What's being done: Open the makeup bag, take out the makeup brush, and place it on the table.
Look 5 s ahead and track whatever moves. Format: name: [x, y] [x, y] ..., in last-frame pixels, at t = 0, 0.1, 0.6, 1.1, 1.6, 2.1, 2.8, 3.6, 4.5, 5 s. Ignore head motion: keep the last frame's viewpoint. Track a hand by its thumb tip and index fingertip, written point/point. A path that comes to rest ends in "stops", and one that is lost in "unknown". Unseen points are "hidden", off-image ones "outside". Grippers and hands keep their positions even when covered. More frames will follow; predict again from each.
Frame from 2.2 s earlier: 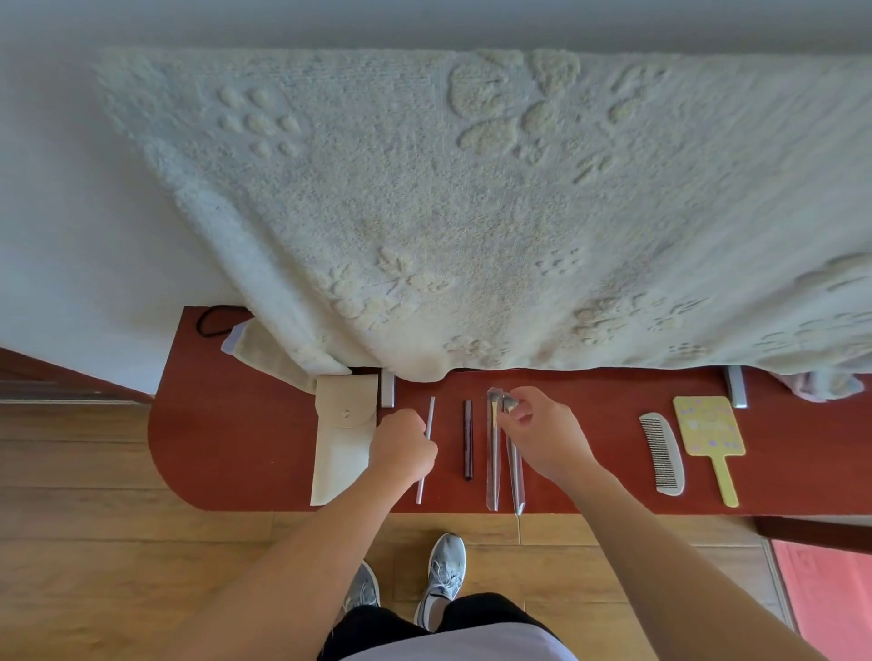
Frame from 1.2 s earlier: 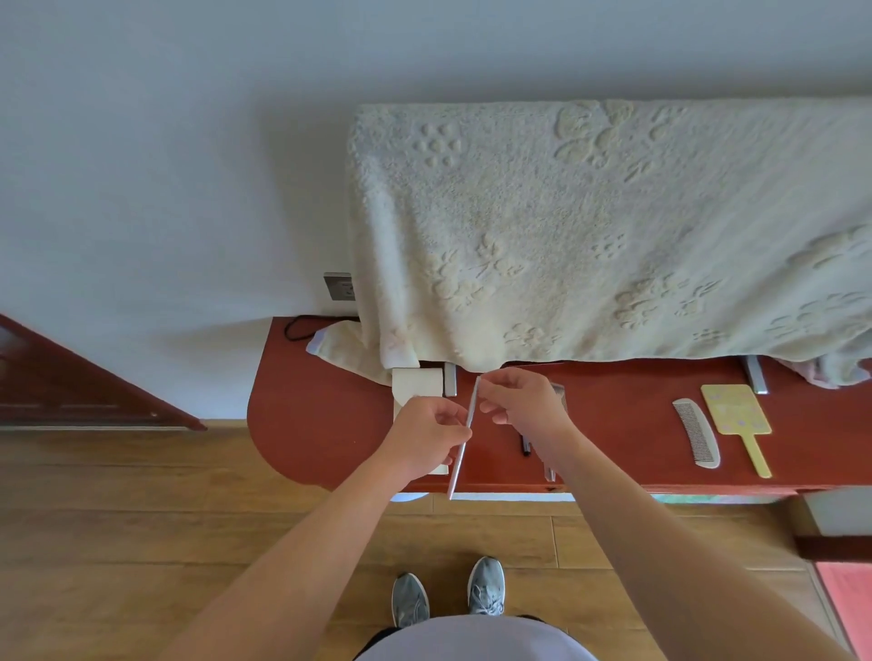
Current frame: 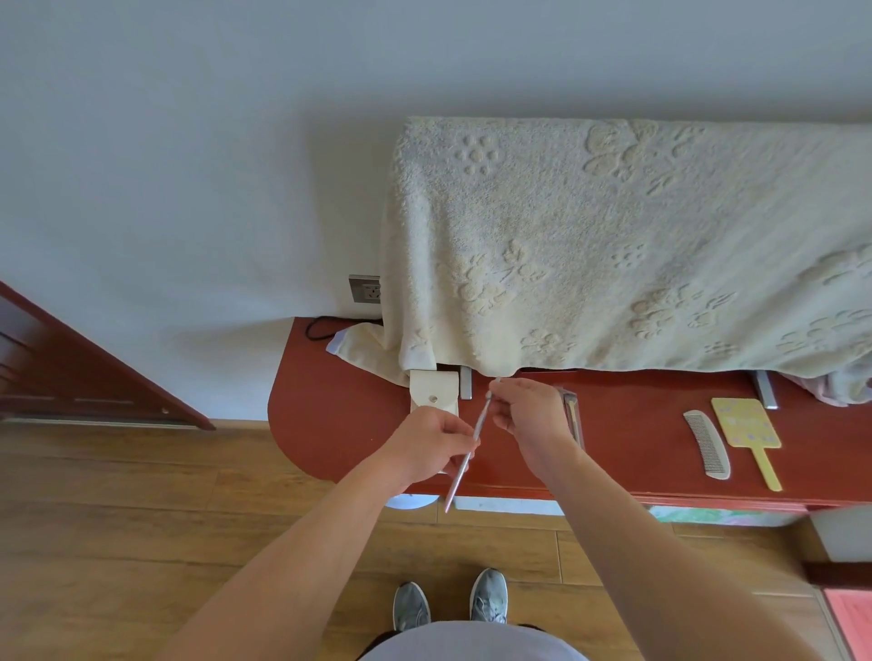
slim pale pink makeup pencil: [469, 452] [467, 463] [460, 443] [443, 430] [445, 424] [451, 426] [502, 429] [506, 434] stops
small pale pink cap: [489, 397] [510, 383] [493, 394] [473, 434] [473, 441] [474, 443] hidden hidden [473, 446] [473, 446]
left hand: [474, 441]/[476, 449] [472, 450]/[476, 458] [464, 428]/[467, 430] [444, 420]/[449, 421] [446, 414]/[449, 414] [454, 416]/[457, 416] [507, 417]/[503, 414] [509, 425]/[506, 423] [543, 419]/[537, 415] [536, 413]/[536, 404]
right hand: [494, 388]/[487, 393] [512, 376]/[507, 380] [492, 392]/[491, 396] [471, 433]/[474, 436] [474, 438]/[475, 438] [471, 439]/[475, 438] [540, 428]/[546, 426] [581, 425]/[586, 422] [601, 424]/[609, 416] [607, 419]/[614, 412]

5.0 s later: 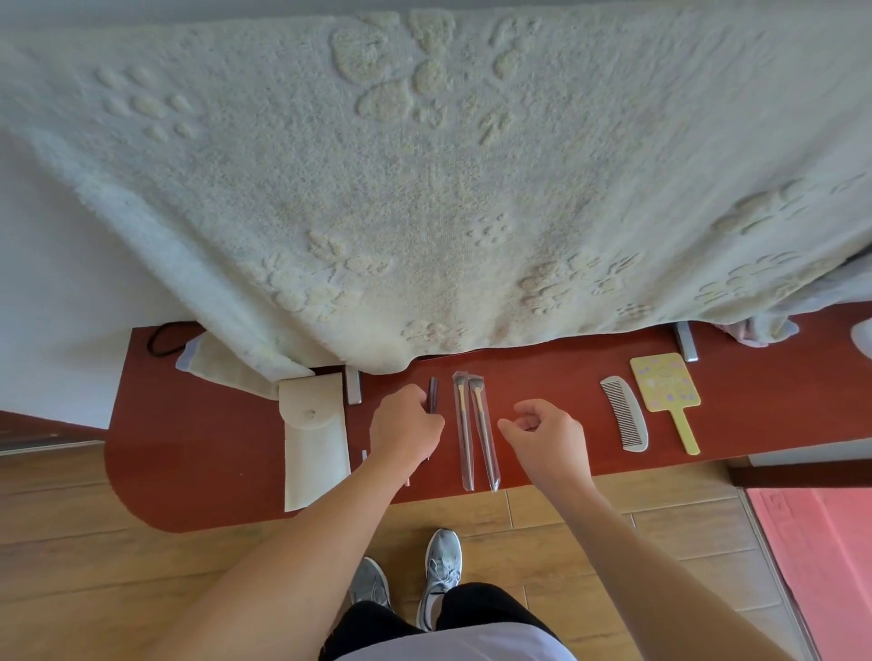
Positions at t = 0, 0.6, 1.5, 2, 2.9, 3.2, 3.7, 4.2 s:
dark maroon makeup pen: [431, 416] [386, 430] [309, 473] [297, 452] [290, 464] [288, 455] [286, 447] [283, 449]
short dark maroon cap: [433, 388] [397, 387] [312, 424] [305, 404] [323, 378] [322, 395] [357, 412] [362, 421]
left hand: [430, 415]/[431, 404] [387, 429]/[398, 413] [308, 482]/[311, 469] [295, 459]/[300, 450] [284, 472]/[291, 463] [284, 462]/[285, 447] [283, 450]/[287, 439] [277, 452]/[283, 438]
right hand: [505, 417]/[516, 405] [397, 393]/[410, 361] [299, 434]/[303, 412] [296, 410]/[292, 392] [321, 381]/[317, 363] [319, 394]/[321, 371] [349, 414]/[353, 398] [359, 421]/[360, 414]

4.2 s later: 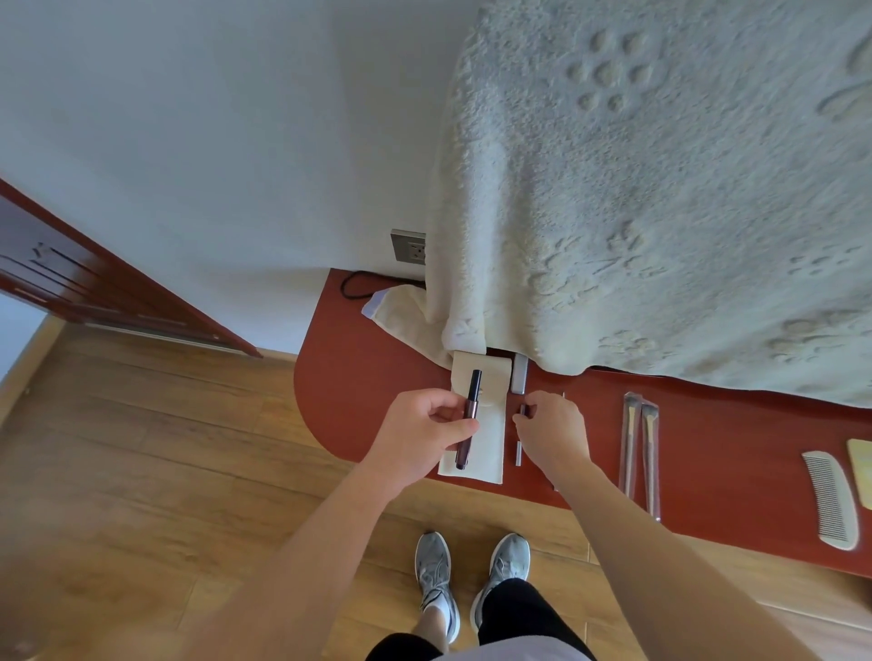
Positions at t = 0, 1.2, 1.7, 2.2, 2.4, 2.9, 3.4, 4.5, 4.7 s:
dark maroon makeup pen: [469, 420] [522, 413] [587, 426] [602, 433] [595, 435] stops
left hand: [474, 422]/[479, 410] [529, 417]/[535, 413] [603, 423]/[598, 424] [609, 434]/[606, 445] [608, 439]/[597, 432] [615, 425]/[593, 403] [608, 410]/[592, 369] [588, 467]/[594, 414] [654, 505]/[662, 444]
right hand: [522, 412]/[521, 406] [578, 411]/[587, 390] [641, 431]/[647, 410] [666, 448]/[669, 422] [671, 450]/[674, 424] [683, 447]/[688, 420] [678, 440]/[702, 411] [775, 585]/[785, 549] outside/[867, 624]

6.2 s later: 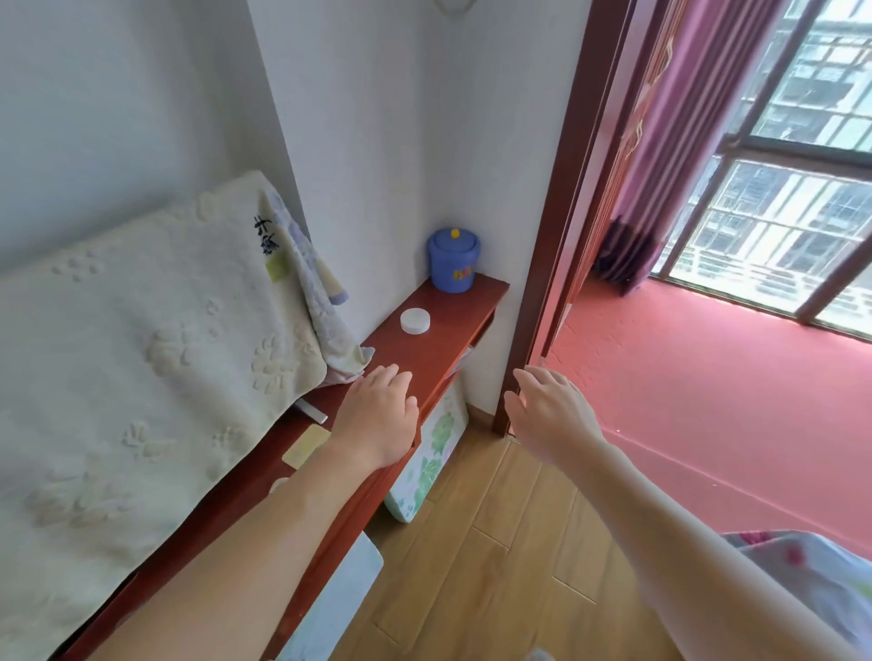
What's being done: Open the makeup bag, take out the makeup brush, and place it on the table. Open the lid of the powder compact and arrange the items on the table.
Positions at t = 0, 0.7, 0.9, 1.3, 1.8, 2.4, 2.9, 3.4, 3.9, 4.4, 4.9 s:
left hand: [410, 391]/[408, 366] [434, 321]/[418, 309] [415, 306]/[401, 298] [395, 278]/[382, 274] [400, 270]/[382, 268] [407, 311]/[383, 310] [425, 329]/[390, 323] [426, 330]/[397, 327] [425, 329]/[399, 328] stops
right hand: [517, 391]/[520, 388] [515, 298]/[514, 300] [484, 281]/[485, 282] [447, 253]/[444, 251] [434, 246]/[421, 242] [425, 283]/[407, 279] [427, 319]/[399, 301] [427, 322]/[397, 300] [426, 325]/[399, 303] [428, 326]/[404, 313] [424, 320]/[403, 313]

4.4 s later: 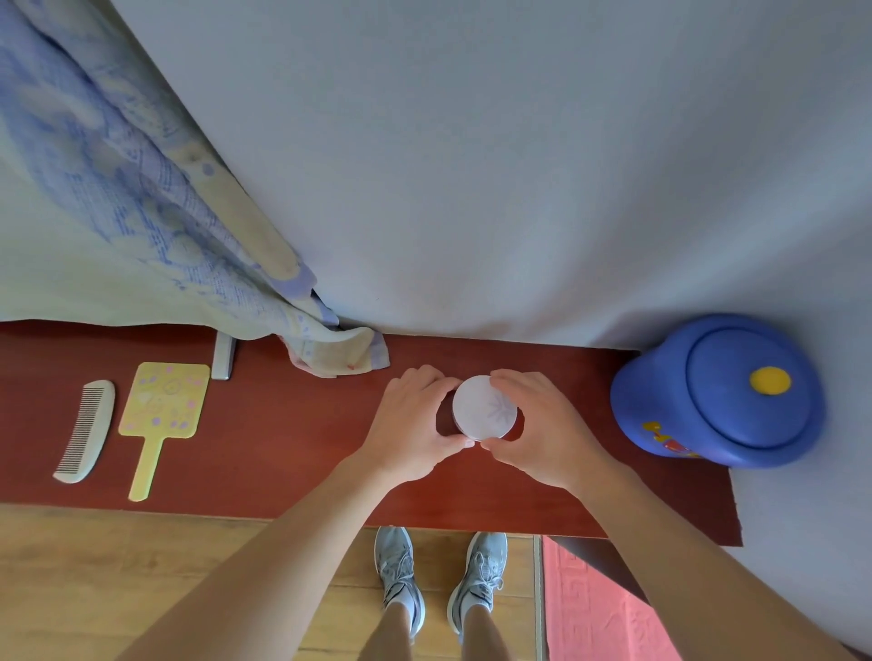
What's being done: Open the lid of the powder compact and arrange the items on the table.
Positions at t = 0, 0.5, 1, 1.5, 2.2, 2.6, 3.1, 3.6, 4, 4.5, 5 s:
left hand: [476, 438]/[461, 386] [475, 438]/[458, 385] [473, 439]/[463, 385] [472, 440]/[463, 388] [473, 439]/[463, 385] [474, 439]/[462, 381] [457, 435]/[439, 361] [424, 412]/[403, 342] [350, 412]/[342, 380] [278, 420]/[290, 375] [240, 525]/[233, 470]
right hand: [482, 438]/[489, 371] [484, 426]/[487, 370] [497, 395]/[499, 388] [495, 365]/[485, 368] [498, 355]/[489, 363] [499, 358]/[494, 359] [499, 365]/[521, 331] [482, 401]/[524, 335] [474, 415]/[511, 362] [504, 425]/[524, 387] [533, 482]/[532, 408]

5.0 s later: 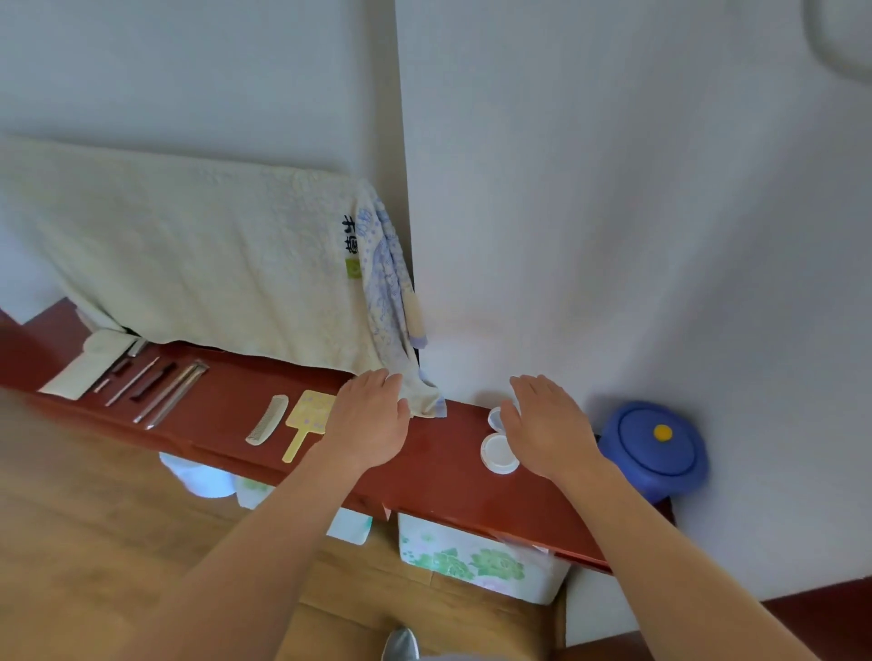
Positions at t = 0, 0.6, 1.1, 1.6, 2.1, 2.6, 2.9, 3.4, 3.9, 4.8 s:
left hand: [400, 400]/[392, 394] [293, 471]/[288, 446] [30, 657]/[45, 606] outside outside outside outside outside outside outside/[15, 328]
right hand: [510, 402]/[517, 387] [414, 444]/[420, 427] [187, 587]/[215, 542] [35, 617]/[63, 590] outside outside outside outside outside [70, 336]/[98, 338]

